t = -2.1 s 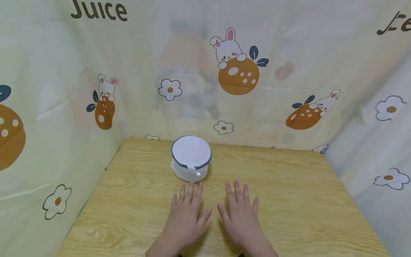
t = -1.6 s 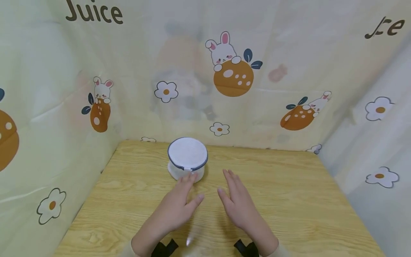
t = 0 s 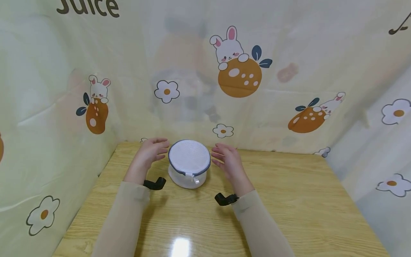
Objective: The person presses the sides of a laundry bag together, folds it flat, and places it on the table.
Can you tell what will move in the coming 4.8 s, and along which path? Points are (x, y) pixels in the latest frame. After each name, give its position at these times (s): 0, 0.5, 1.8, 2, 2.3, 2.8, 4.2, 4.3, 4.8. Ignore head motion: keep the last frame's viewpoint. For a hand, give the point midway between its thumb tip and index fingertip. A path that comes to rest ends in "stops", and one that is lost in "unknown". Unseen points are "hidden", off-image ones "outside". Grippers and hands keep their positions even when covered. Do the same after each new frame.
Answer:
left hand: (177, 141) (185, 143) (187, 147) (186, 147) (185, 151) (184, 155) (183, 162) stops
right hand: (223, 144) (212, 147) (209, 149) (210, 149) (213, 153) (212, 157) (210, 164) stops

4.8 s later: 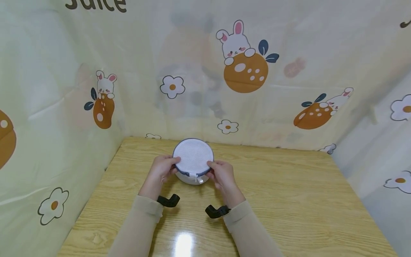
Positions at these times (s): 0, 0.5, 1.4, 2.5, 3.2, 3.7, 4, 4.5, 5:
left hand: (187, 157) (188, 160) (189, 165) (191, 147) (201, 151) unknown
right hand: (213, 161) (215, 161) (212, 167) (216, 153) (204, 154) unknown

